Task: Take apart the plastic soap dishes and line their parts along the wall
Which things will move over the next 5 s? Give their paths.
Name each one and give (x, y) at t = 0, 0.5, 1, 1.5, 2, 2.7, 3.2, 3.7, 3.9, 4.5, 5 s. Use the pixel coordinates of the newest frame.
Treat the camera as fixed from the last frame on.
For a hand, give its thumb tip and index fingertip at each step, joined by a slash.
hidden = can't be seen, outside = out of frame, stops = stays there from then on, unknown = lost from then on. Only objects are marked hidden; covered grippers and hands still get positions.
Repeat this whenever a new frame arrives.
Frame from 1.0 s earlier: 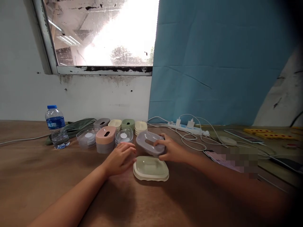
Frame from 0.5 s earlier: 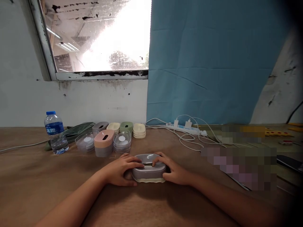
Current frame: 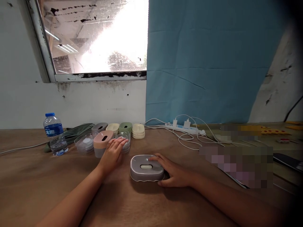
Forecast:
grey slotted soap dish insert: (147, 167) (147, 167) (146, 167) (147, 167) (149, 169) (151, 166) (165, 138) (163, 132) stops
cream soap dish base: (147, 177) (147, 177) (146, 177) (147, 176) (149, 178) (151, 175) (165, 142) (163, 135) stops
clear soap dish lid with sticker: (123, 141) (122, 141) (140, 146) (146, 157) (148, 164) (151, 162) (165, 136) (164, 130) (164, 130) stops
left hand: (122, 151)/(129, 142) (119, 147)/(121, 143) (125, 147)/(119, 142) (131, 155)/(127, 150) (135, 163)/(133, 158) (136, 171)/(141, 158) (133, 165)/(137, 162) (132, 166)/(136, 165) (131, 166)/(136, 166) (130, 164)/(135, 166) (128, 160)/(132, 162)
right hand: (162, 186)/(150, 160) (162, 185)/(150, 160) (159, 172)/(158, 146) (158, 171)/(151, 156) (163, 181)/(153, 159) (164, 181)/(157, 158) (165, 143)/(170, 136) (164, 136)/(169, 130) (165, 137)/(169, 130) (152, 134)/(152, 127) (136, 129)/(137, 128)

